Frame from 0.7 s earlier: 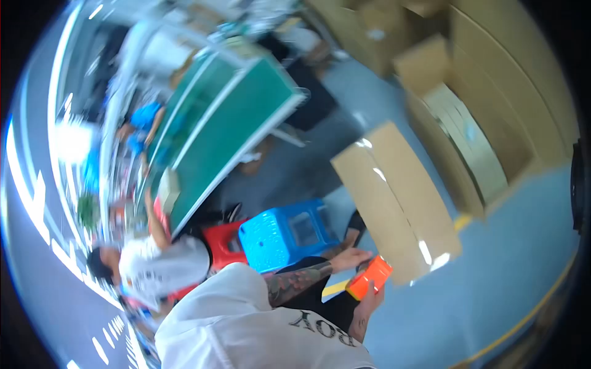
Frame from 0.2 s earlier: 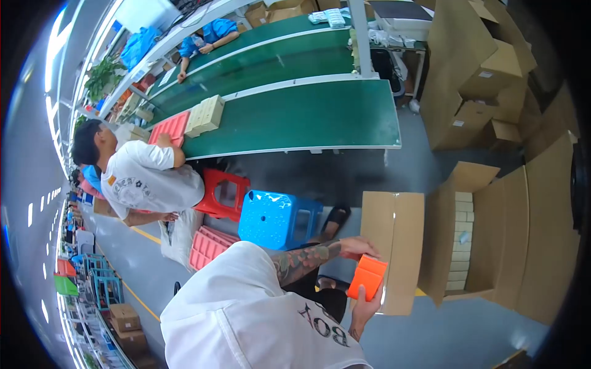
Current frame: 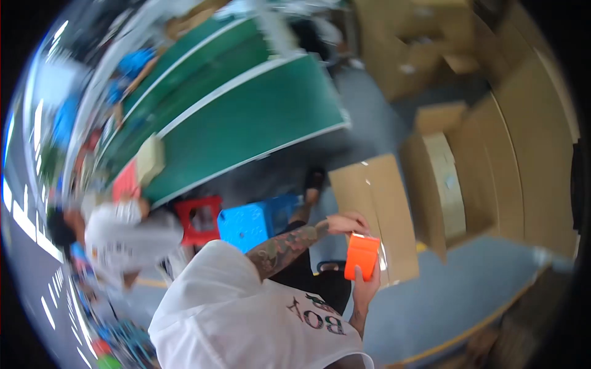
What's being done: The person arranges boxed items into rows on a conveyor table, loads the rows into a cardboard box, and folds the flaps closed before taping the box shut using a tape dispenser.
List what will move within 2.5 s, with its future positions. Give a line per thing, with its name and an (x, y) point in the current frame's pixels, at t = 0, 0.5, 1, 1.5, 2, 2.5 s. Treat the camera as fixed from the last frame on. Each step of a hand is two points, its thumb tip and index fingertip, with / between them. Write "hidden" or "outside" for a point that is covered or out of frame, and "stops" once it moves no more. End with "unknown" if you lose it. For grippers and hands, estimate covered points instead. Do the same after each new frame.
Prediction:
orange tape dispenser: (362, 257) (373, 179) (380, 153) (379, 154) (312, 180) (316, 179)
left hand: (368, 232)/(367, 234) (408, 164)/(405, 163) (400, 156)/(398, 153) (400, 159)/(398, 156) (405, 162)/(397, 158) (416, 152)/(412, 150)
right hand: (358, 266)/(374, 254) (368, 180)/(380, 186) (379, 151)/(386, 161) (377, 152)/(384, 163) (311, 178)/(317, 187) (320, 178)/(323, 182)

